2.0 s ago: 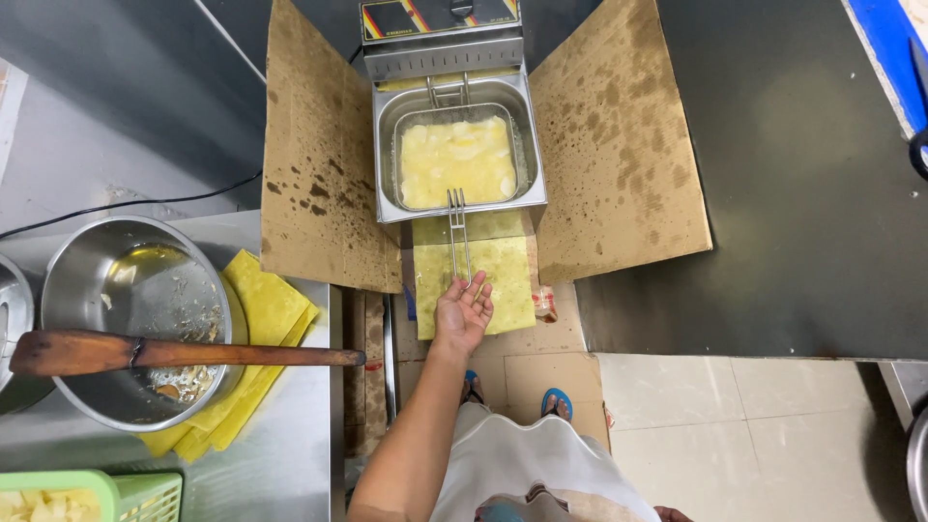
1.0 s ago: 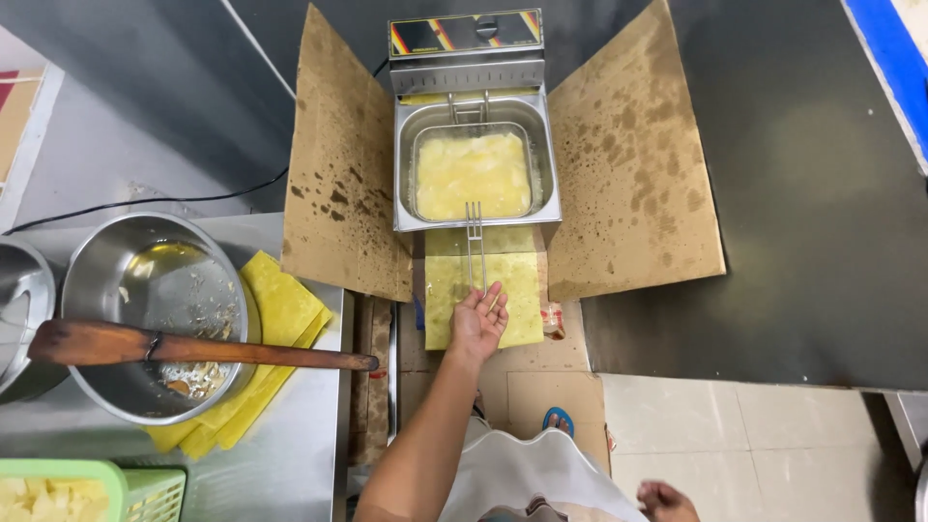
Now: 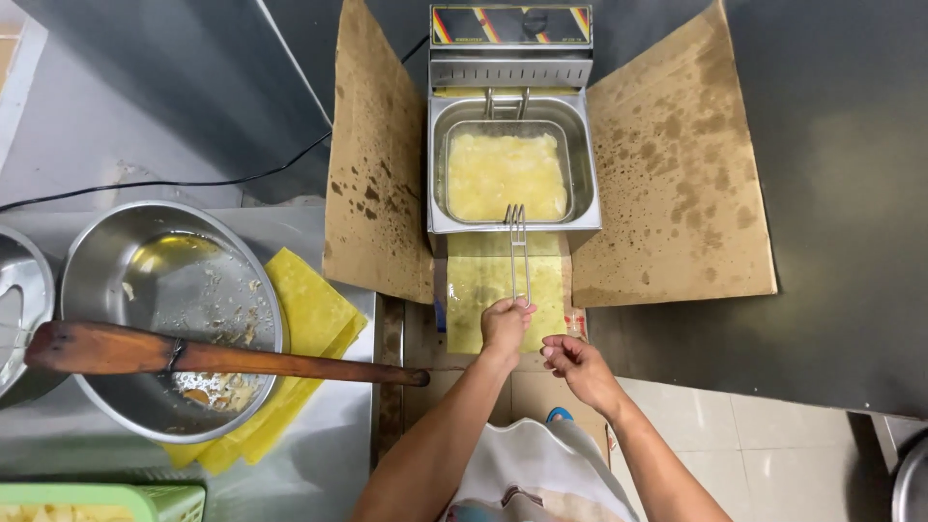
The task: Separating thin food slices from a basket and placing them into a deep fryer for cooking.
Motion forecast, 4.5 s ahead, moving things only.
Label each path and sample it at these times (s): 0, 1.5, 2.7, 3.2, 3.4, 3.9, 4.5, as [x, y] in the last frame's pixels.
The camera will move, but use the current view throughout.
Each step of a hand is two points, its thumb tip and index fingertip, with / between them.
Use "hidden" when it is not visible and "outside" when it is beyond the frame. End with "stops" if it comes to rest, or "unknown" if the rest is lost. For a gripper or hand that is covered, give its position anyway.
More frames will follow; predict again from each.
wire fryer basket with handle: [506, 180] [526, 182] [522, 181] [518, 180] stops
left hand: [525, 304]/[526, 299] [519, 312]/[524, 307] [519, 307]/[528, 304] [515, 308]/[525, 306] [520, 304]/[530, 302] [528, 325]/[532, 325] [499, 344]/[504, 345]
right hand: [547, 353]/[543, 344] [672, 488]/[668, 488] [663, 488]/[658, 481] [596, 362]/[592, 363] [543, 292]/[536, 289] [537, 289]/[529, 289] [535, 289]/[527, 289]

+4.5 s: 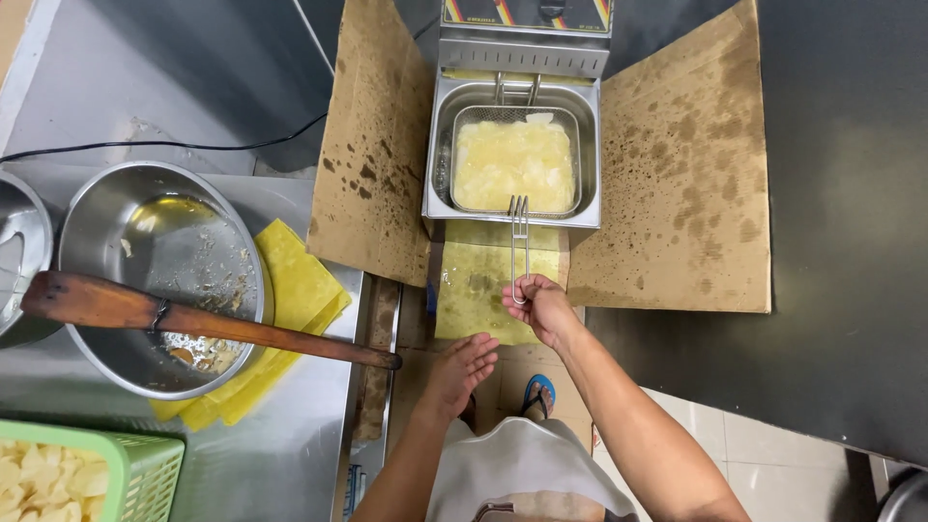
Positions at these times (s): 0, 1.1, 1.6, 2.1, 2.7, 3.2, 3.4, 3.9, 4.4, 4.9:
wire fryer basket with handle: [515, 165] [516, 168] [519, 171] [518, 169] [513, 171] [516, 174] [517, 176] [523, 177] [525, 176] [532, 172]
left hand: [480, 335]/[487, 336] [515, 291]/[516, 282] [512, 297]/[514, 294] [507, 289]/[519, 296] [506, 292]/[516, 298] [511, 296]/[517, 297] [503, 294]/[514, 295] [509, 295]/[519, 297] [507, 300]/[517, 300] [510, 289]/[522, 289]
right hand: [525, 283]/[516, 283] [519, 304]/[513, 295] [529, 345]/[522, 323] [532, 384]/[528, 374] [523, 397]/[518, 386] [527, 406]/[522, 394] [538, 418]/[533, 405] [561, 425]/[553, 411] [575, 422]/[569, 409] [574, 417]/[564, 406]

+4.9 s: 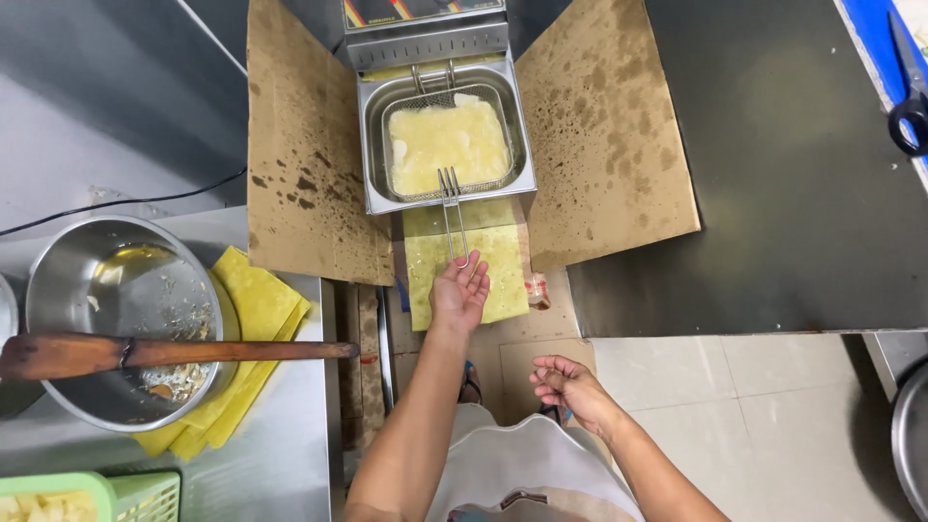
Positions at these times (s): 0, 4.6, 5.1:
left hand: [454, 262]/[465, 259] outside/[768, 521] outside/[669, 517]

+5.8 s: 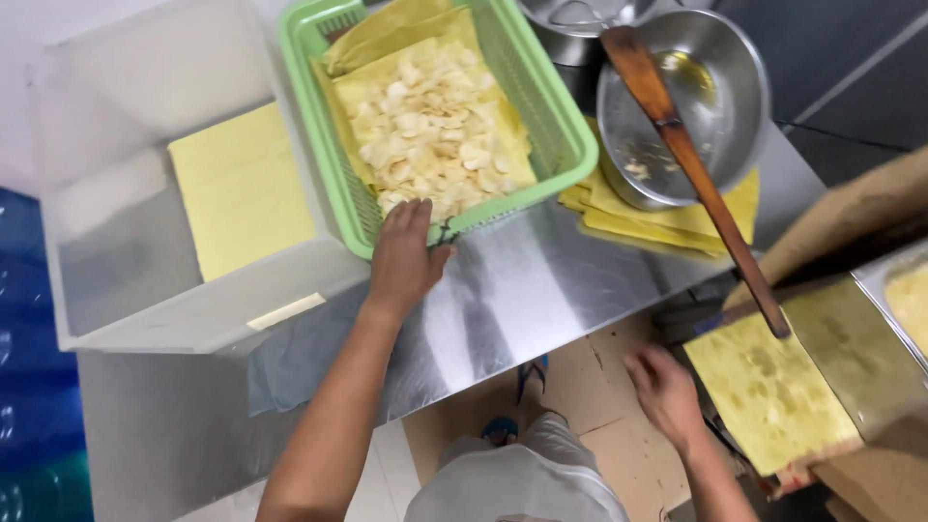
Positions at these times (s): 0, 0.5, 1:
green plastic basket of chips: [432, 119] [442, 133] [455, 165]
left hand: [455, 254]/[434, 213] [456, 270]/[443, 244] [476, 283]/[454, 259]
right hand: [623, 365]/[623, 357] [512, 255]/[505, 228] [519, 268]/[515, 244]

